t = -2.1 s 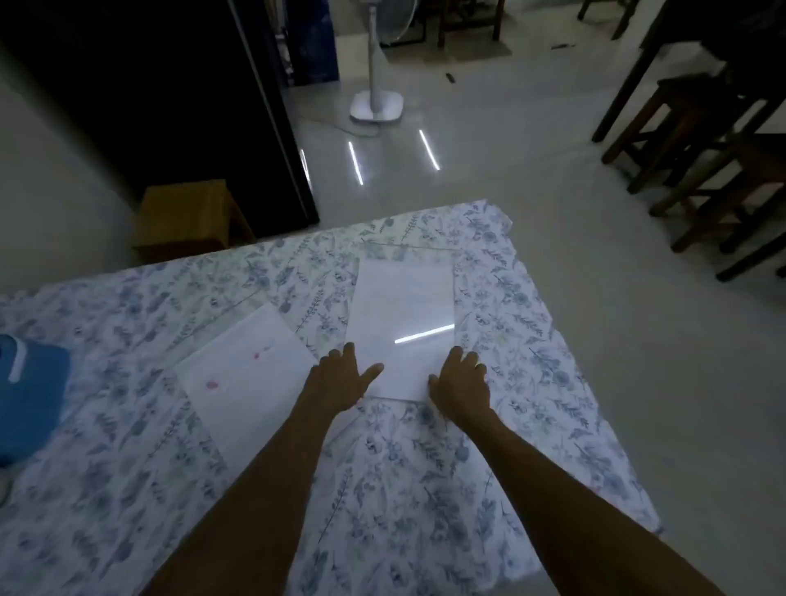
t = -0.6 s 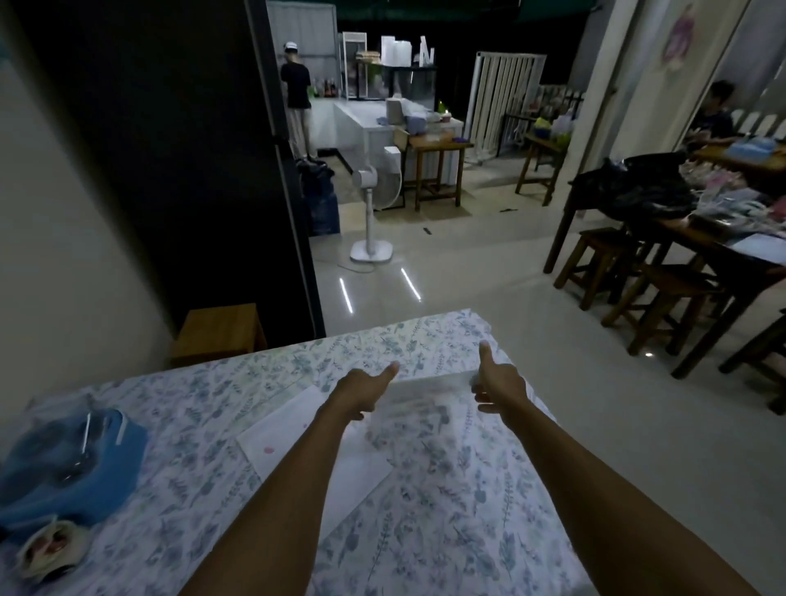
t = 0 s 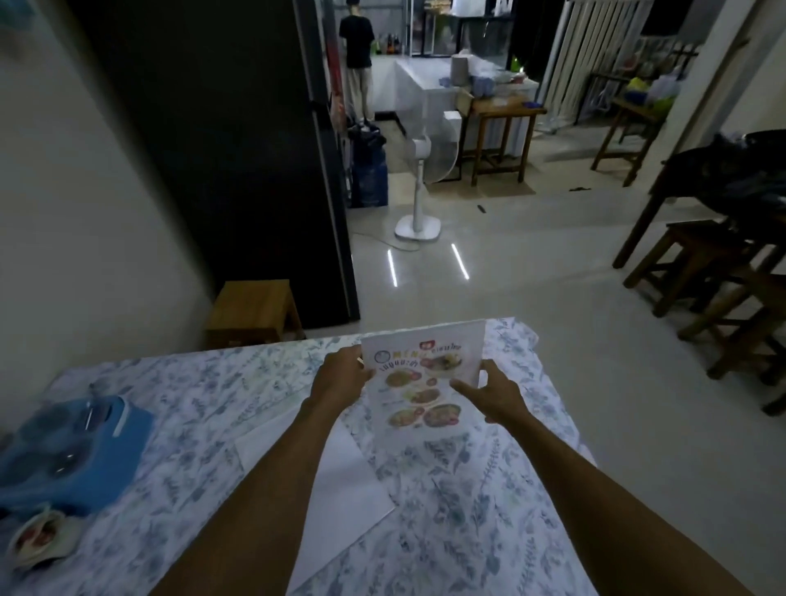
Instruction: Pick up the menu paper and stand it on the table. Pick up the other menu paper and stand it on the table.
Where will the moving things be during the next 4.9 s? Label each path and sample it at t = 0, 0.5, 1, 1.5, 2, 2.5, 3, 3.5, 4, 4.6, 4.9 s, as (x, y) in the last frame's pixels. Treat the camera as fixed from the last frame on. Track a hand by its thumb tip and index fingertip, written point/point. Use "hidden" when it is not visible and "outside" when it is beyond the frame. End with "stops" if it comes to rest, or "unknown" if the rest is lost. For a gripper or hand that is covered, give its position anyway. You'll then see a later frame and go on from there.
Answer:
Chinese food menu in clear stand: (322, 485) (322, 485) (322, 485) (322, 485) (322, 485) (322, 485) (299, 492) (283, 495) (266, 542) (235, 495) (241, 452)
left hand: (375, 369)/(372, 358) (378, 366)/(368, 354) (380, 370)/(368, 358) (380, 377)/(359, 367) (319, 439)/(304, 434) (271, 514)/(260, 509) (248, 517)/(249, 525) (210, 544)/(220, 518) outside/(187, 573) (160, 508)/(151, 525) (175, 459)/(179, 446)
right hand: (449, 379)/(474, 367) (451, 385)/(472, 379) (452, 386)/(473, 380) (461, 402)/(485, 389) (406, 448)/(421, 445) (358, 504)/(375, 494) (346, 510)/(374, 496) (355, 514)/(337, 494) (349, 561)/(334, 546) (299, 475)/(308, 467) (295, 429)/(302, 427)

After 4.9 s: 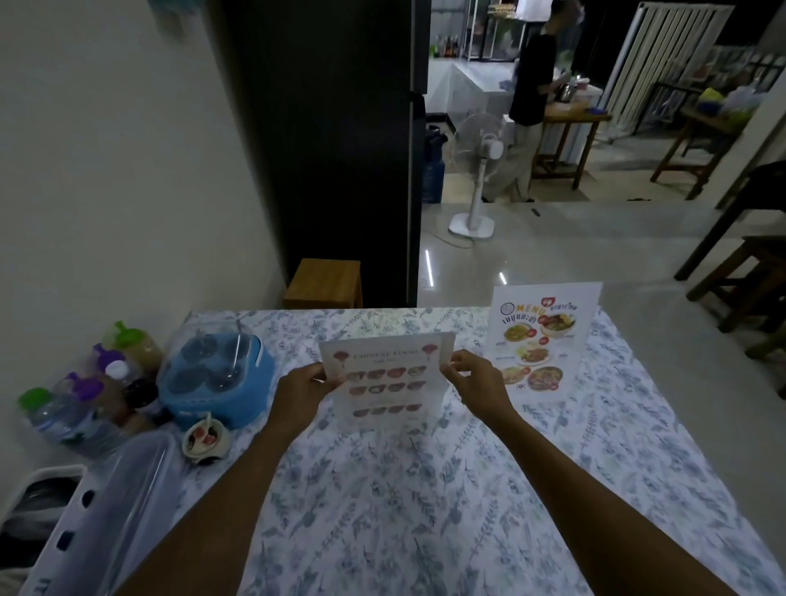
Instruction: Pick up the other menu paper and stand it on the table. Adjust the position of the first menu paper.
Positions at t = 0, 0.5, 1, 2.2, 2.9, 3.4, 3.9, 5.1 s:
Thai food menu in clear stand: (538, 345) (538, 345) (538, 345) (538, 345) (558, 315) (595, 287) (587, 274) (583, 270)
Chinese food menu in clear stand: (387, 382) (386, 366) stops
left hand: (342, 377)/(339, 370) (344, 359)/(338, 355) (346, 364)/(338, 356) (509, 375)/(468, 350) (526, 338)/(508, 327) (565, 305)/(546, 298) (559, 293)/(548, 284) (558, 292)/(541, 292)
right hand: (442, 363)/(444, 364) (434, 355)/(438, 355) (443, 374)/(442, 376) (582, 375)/(591, 371) (601, 347)/(598, 348) (630, 315)/(630, 316) (621, 299)/(621, 301) (619, 297)/(621, 295)

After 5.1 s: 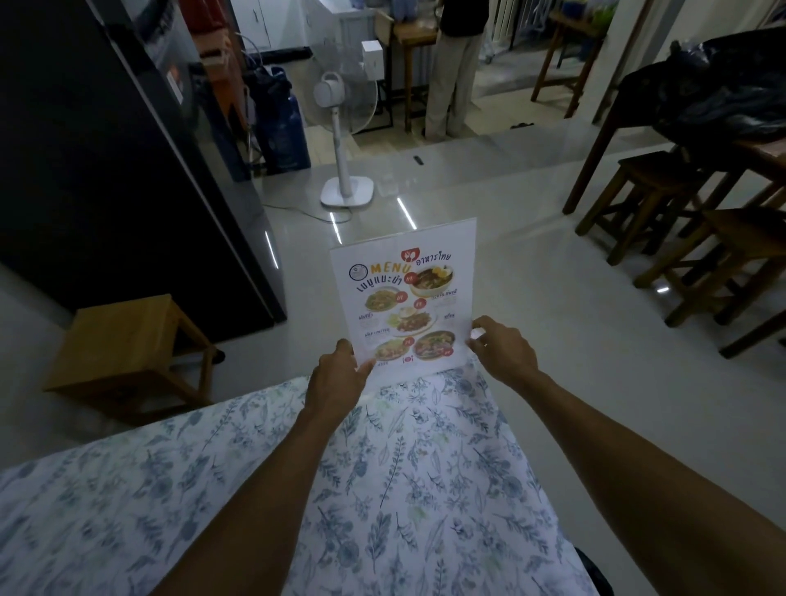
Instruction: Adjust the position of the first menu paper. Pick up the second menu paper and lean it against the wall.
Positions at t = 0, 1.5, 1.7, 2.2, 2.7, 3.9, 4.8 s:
left hand: (373, 357)/(352, 358) outside outside outside outside outside outside
right hand: (467, 336)/(473, 326) outside outside outside outside/(8, 563) outside outside

